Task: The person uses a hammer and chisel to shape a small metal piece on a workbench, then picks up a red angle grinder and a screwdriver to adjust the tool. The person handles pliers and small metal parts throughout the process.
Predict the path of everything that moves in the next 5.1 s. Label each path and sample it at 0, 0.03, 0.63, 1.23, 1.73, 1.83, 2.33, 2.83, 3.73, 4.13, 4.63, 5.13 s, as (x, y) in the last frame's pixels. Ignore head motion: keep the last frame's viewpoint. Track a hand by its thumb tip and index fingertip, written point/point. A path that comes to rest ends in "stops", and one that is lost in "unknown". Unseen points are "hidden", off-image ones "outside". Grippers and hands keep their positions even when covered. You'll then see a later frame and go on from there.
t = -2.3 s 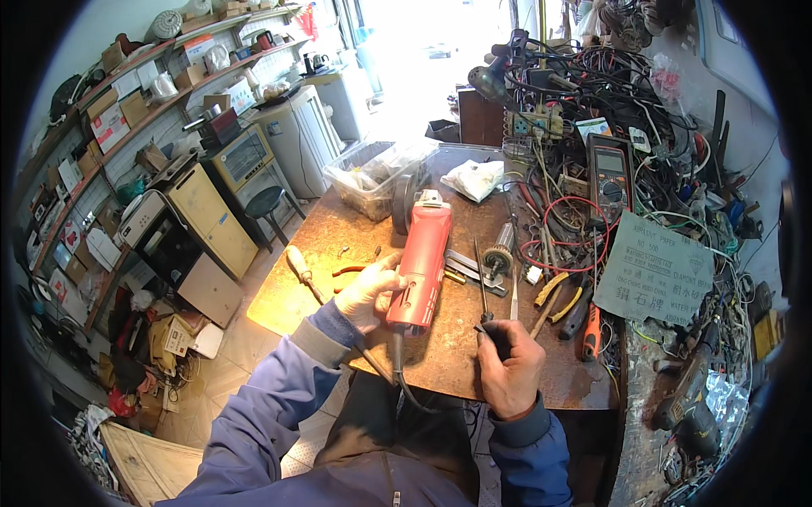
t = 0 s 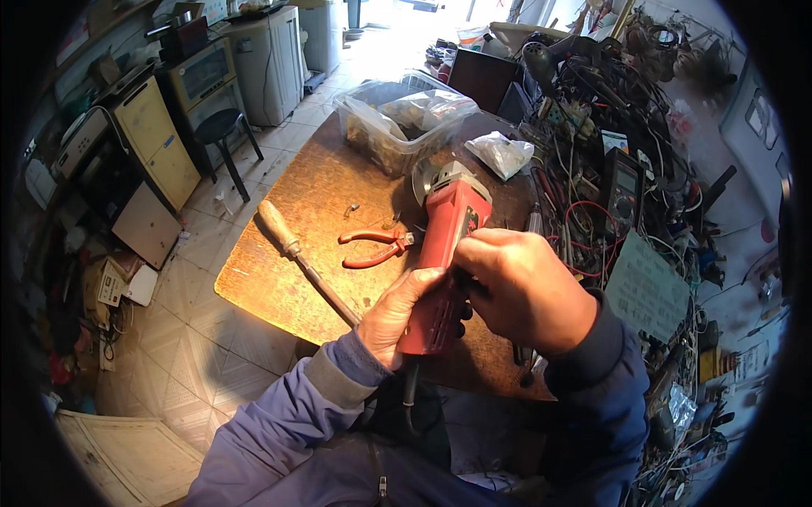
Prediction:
red angle grinder: (441, 260) (441, 260) (442, 259) (442, 259) (440, 259) (445, 261) (425, 256) (405, 242) (425, 252) (423, 252) (424, 257) (432, 258)
metal motor armature: (535, 224) (535, 224) (535, 224) (535, 224) (535, 224) (535, 224) (535, 224) (535, 224) (579, 237) (586, 238) (577, 237) (565, 234)
left hand: (431, 265)/(454, 271) (431, 265)/(454, 271) (436, 264)/(458, 268) (428, 265)/(450, 274) (429, 265)/(447, 269) (430, 267)/(451, 273) (395, 252)/(440, 254) (357, 251)/(419, 243) (371, 267)/(434, 262) (373, 263)/(427, 258) (387, 263)/(438, 266) (413, 262)/(451, 268)
right hand: (476, 283)/(477, 271) (477, 281)/(477, 268) (472, 288)/(462, 263) (477, 287)/(476, 269) (461, 300)/(464, 280) (485, 288)/(484, 271) (517, 299)/(532, 292) (510, 307)/(529, 301) (588, 246)/(592, 247) (577, 256)/(596, 257) (545, 210)/(546, 207) (549, 213)/(551, 205)

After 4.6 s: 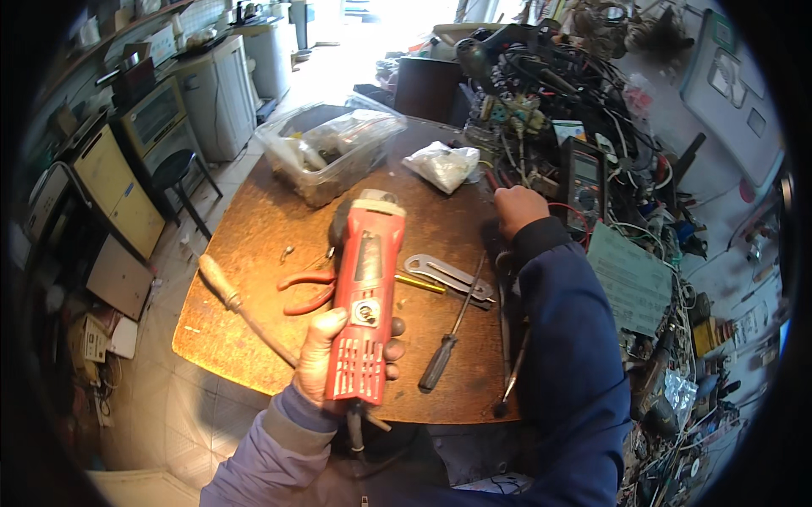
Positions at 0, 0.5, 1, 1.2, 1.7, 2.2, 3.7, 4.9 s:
red angle grinder: (365, 294) (373, 294) (377, 294) (378, 293) (386, 294) (389, 296) stops
metal motor armature: (538, 243) (526, 246) (513, 248) stops
left hand: (326, 307)/(384, 300) (350, 304)/(398, 300) (358, 302)/(397, 296) (364, 300)/(399, 293) (372, 307)/(407, 295) (383, 311)/(412, 293) (386, 315)/(411, 297) (405, 319)/(417, 298)
right hand: (502, 216)/(503, 212) (507, 219)/(509, 210) (409, 323)/(411, 304) (409, 319)/(409, 303) (414, 319)/(405, 300) (417, 317)/(405, 302) (425, 323)/(416, 312) (417, 332)/(412, 311)

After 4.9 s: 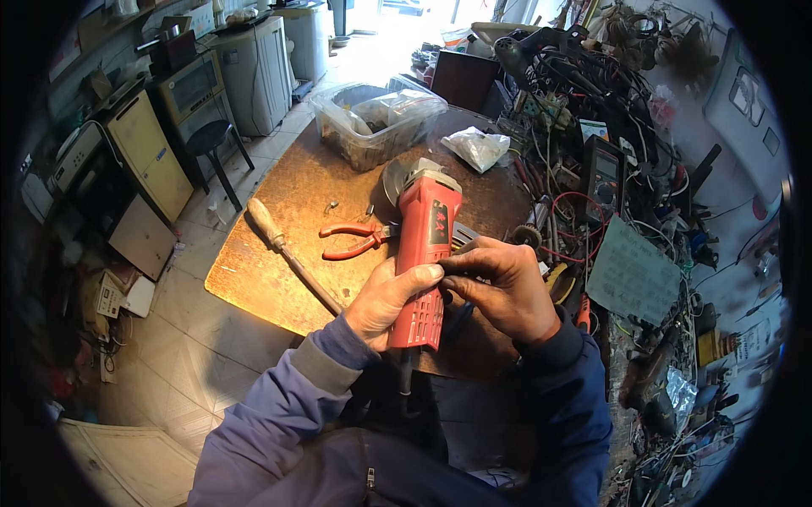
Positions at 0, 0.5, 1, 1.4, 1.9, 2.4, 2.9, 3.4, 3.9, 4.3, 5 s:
red angle grinder: (422, 253) (419, 251) (417, 253) (416, 253) (415, 254) (414, 253) (418, 256) (426, 247) (426, 242) (426, 237) (428, 234)
black-handled screwdriver: (464, 314) (464, 314) (473, 303) (503, 301) (575, 249) (560, 237) (575, 251) (484, 273) (439, 333) (434, 332) (599, 291)
small black brush cap: (444, 274) (443, 267) (437, 265) (433, 264) (428, 263) (426, 265) hidden hidden hidden (433, 244) (438, 255)
left hand: (436, 268)/(446, 257) (432, 261)/(439, 250) (422, 257)/(438, 265) (419, 255)/(434, 257) (413, 255)/(432, 259) (419, 254)/(429, 258) (429, 267)/(432, 257) (433, 249)/(438, 247) (439, 240)/(412, 199) (434, 255)/(428, 245) (432, 265)/(431, 245)
right hand: (445, 283)/(443, 264) (441, 272)/(438, 262) (481, 302)/(476, 290) (502, 298)/(503, 274) (598, 240)/(603, 211) (595, 213)/(585, 216) (617, 225)/(607, 221) (444, 295)/(473, 279) (412, 336)/(446, 265) (414, 337)/(444, 266) (593, 282)/(599, 259)

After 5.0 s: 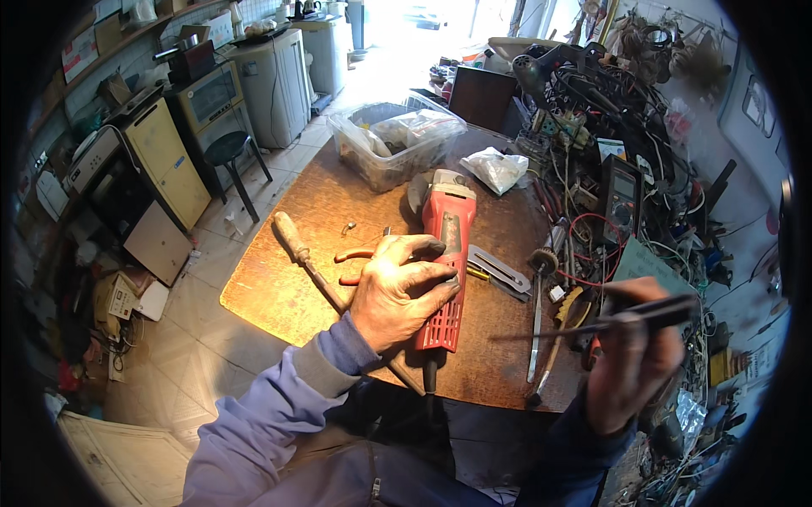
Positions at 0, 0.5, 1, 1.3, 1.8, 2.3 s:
black-handled screwdriver: (612, 324) (585, 265) (568, 256) (550, 235) (532, 237) (532, 235)
right hand: (606, 314)/(614, 288) (604, 246)/(638, 215) (583, 240)/(610, 201) (569, 211)/(651, 118) (536, 224)/(600, 117) (588, 200)/(624, 115)

